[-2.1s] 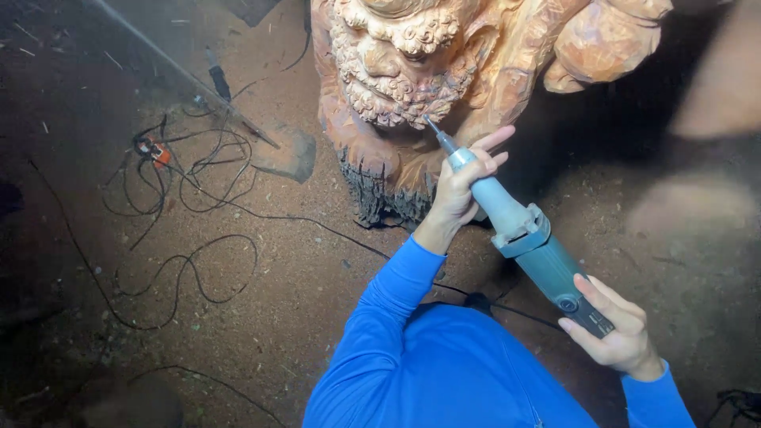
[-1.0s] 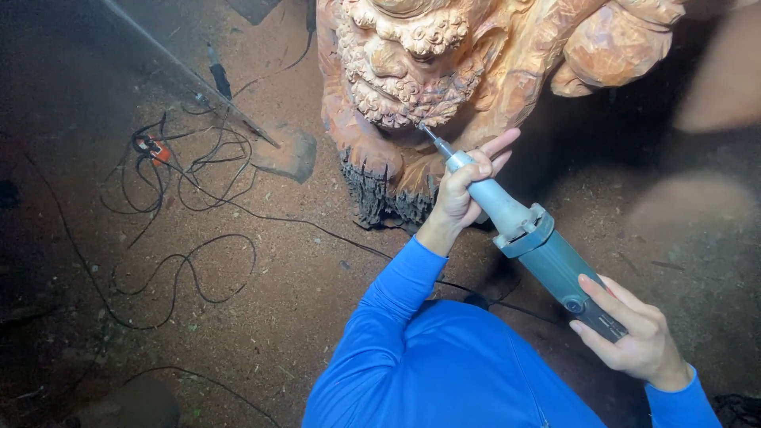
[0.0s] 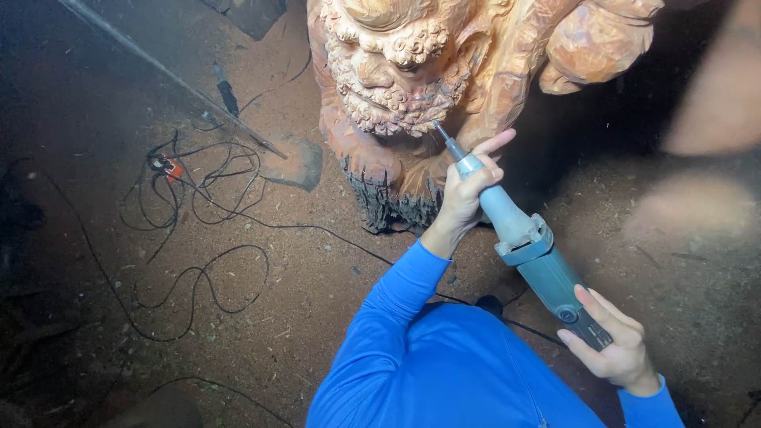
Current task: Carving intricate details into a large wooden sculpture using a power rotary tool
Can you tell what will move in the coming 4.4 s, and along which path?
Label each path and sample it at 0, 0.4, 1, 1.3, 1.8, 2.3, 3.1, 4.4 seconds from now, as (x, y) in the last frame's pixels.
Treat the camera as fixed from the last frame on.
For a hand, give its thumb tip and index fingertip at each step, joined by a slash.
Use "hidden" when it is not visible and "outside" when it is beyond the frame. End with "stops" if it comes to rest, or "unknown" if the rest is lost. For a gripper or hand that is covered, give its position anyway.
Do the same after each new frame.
teal and silver rotary grinder: (522, 239) (518, 242) (505, 237) (506, 230) (513, 223) (506, 210) (500, 209) (513, 210)
left hand: (499, 174)/(495, 182) (503, 172)/(498, 179) (493, 166)/(485, 173) (493, 157)/(488, 169) (504, 147)/(511, 146) (497, 135)/(503, 137) (491, 135)/(493, 134) (512, 129)/(510, 127)
right hand: (564, 335)/(579, 291) (546, 337)/(567, 293) (529, 333)/(552, 290) (527, 326)/(549, 280) (534, 318)/(556, 269) (527, 307)/(549, 258) (527, 302)/(547, 258) (531, 321)/(560, 268)

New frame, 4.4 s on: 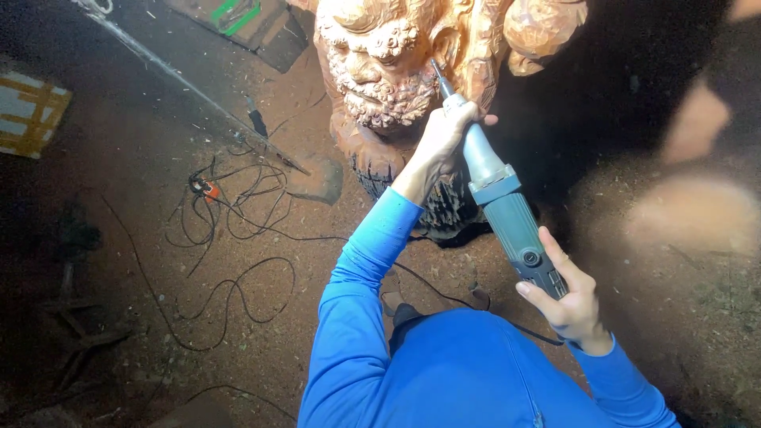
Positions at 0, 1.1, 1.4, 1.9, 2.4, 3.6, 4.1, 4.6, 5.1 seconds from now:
teal and silver rotary grinder: (493, 184) (494, 183) (497, 190) (499, 194) (502, 199) (504, 201) (500, 198) (494, 203) (479, 198)
left hand: (485, 111)/(486, 111) (489, 110)/(489, 114) (496, 116)/(489, 124) (492, 120)/(490, 122) (487, 129)/(494, 121) (491, 134)/(497, 123) (489, 131)/(495, 123) (483, 135)/(489, 129) (484, 127)/(487, 126)
right hand: (520, 286)/(542, 234) (518, 285)/(539, 233) (522, 290)/(543, 236) (528, 290)/(548, 238) (533, 290)/(550, 239) (530, 292)/(548, 245) (526, 285)/(543, 238) (518, 290)/(536, 244) (484, 289)/(511, 249)

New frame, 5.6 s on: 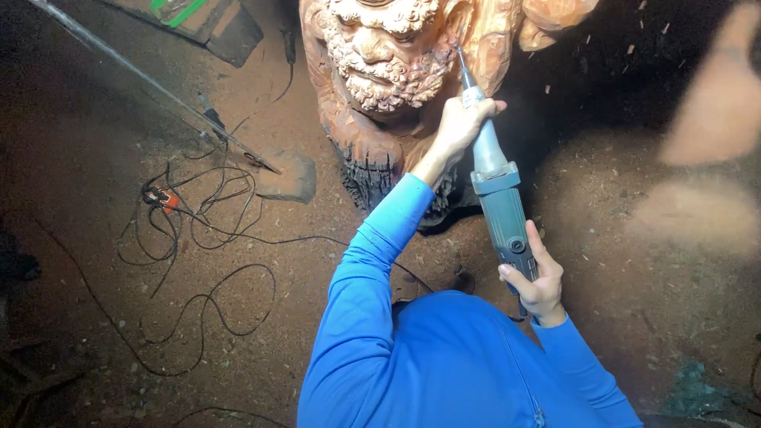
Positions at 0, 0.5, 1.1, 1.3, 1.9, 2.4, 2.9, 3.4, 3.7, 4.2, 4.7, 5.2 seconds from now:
teal and silver rotary grinder: (495, 178) (510, 217) (508, 187) (507, 186) (505, 188) (506, 187) (511, 186) (510, 183) (514, 186) (523, 186) (482, 232) (370, 222)
left hand: (502, 105)/(502, 104) (498, 143)/(497, 150) (472, 135)/(472, 136) (472, 134)/(477, 129) (471, 137)/(474, 136) (471, 136)/(474, 137) (476, 134)/(481, 131) (474, 131)/(481, 125) (479, 130)/(484, 126) (487, 129)/(482, 139) (494, 180)/(499, 168) (387, 169)/(399, 142)
right hand: (503, 266)/(529, 224) (534, 292)/(553, 248) (566, 262)/(570, 217) (565, 262)/(568, 216) (560, 266)/(565, 222) (563, 265)/(566, 218) (569, 265)/(572, 216) (569, 260)/(572, 212) (574, 261)/(578, 213) (584, 261)/(586, 214) (486, 291)/(486, 248) (351, 279)/(392, 238)

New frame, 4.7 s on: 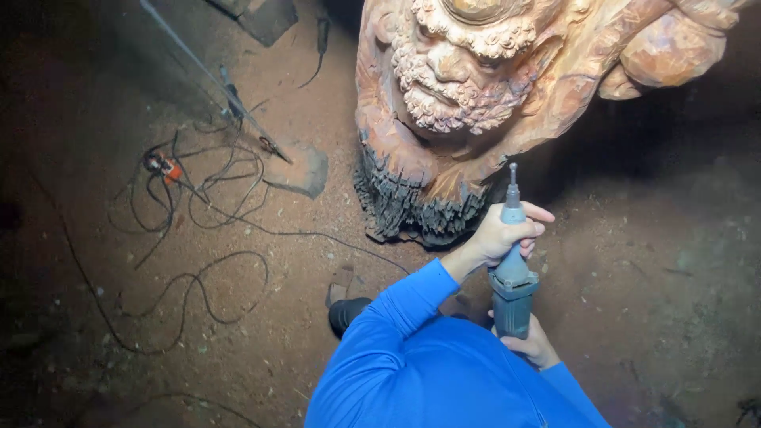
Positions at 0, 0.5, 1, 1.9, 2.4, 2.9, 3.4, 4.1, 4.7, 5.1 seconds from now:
teal and silver rotary grinder: (512, 276) (397, 247) (376, 226) (374, 224) (372, 218) (371, 222) (373, 218) (374, 218) (394, 252) (405, 242)
left hand: (540, 228)/(548, 217) (430, 198)/(445, 171) (411, 164)/(426, 137) (411, 165)/(426, 136) (411, 164)/(427, 137) (408, 166)/(426, 136) (410, 163)/(428, 139) (411, 163)/(427, 139) (441, 202)/(457, 160) (448, 183)/(452, 140)
right hand: (504, 336)/(509, 290) (366, 301)/(415, 264) (340, 281)/(397, 250) (338, 277)/(396, 246) (334, 274)/(391, 242) (334, 275)/(391, 246) (338, 272)/(394, 241) (339, 274)/(394, 242) (359, 295)/(414, 266) (375, 286)/(422, 252)

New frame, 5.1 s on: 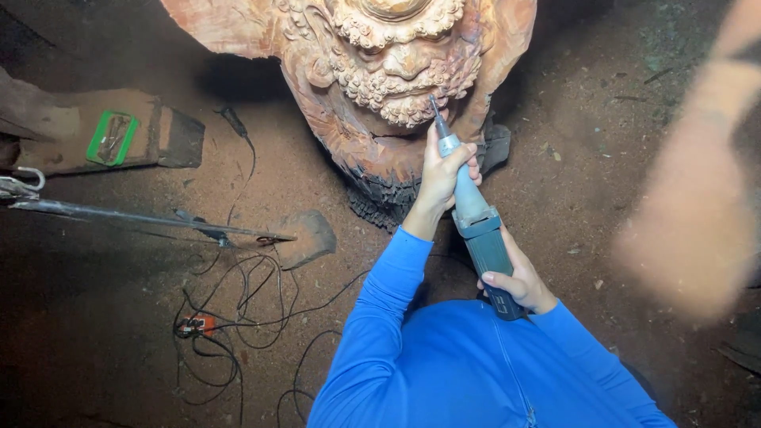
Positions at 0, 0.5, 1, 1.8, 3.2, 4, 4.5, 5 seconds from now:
teal and silver rotary grinder: (476, 220) (471, 236) (453, 223) (457, 226) (469, 239) (469, 215) (477, 222) (456, 228)
left hand: (474, 146)/(447, 110) (460, 164)/(440, 129) (435, 148)/(428, 121) (441, 153)/(429, 123) (460, 174)/(462, 152) (469, 147)/(456, 139) (479, 155)/(458, 121) (444, 166)/(412, 134)
right hand: (482, 274)/(492, 218) (488, 304)/(503, 234) (473, 293)/(487, 232) (477, 298)/(493, 236) (479, 310)/(501, 244) (465, 275)/(474, 252) (473, 275)/(481, 248) (461, 286)/(464, 254)

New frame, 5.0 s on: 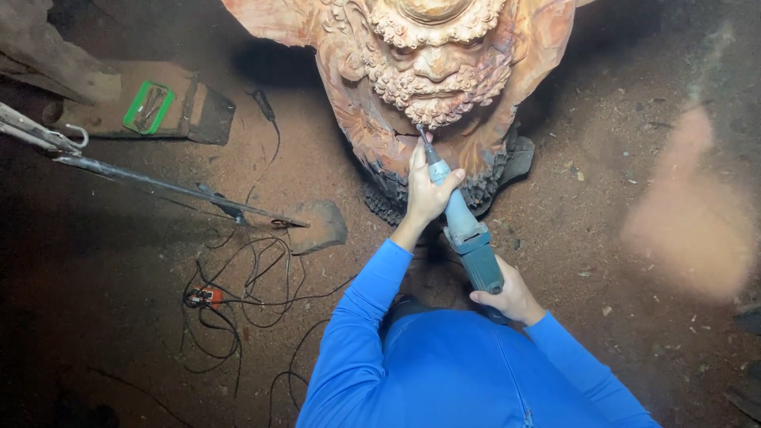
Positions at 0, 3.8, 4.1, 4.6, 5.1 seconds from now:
teal and silver rotary grinder: (467, 235) (523, 272) (496, 262) (507, 225) (498, 217)
left hand: (462, 172)/(435, 138) (466, 230)/(467, 215) (529, 207)/(529, 205) (519, 150)/(513, 145) (510, 141)/(505, 136)
right hand: (466, 293)/(473, 262) (503, 315)/(496, 294) (480, 304)/(482, 281) (510, 247)/(515, 193) (498, 239)/(504, 185)

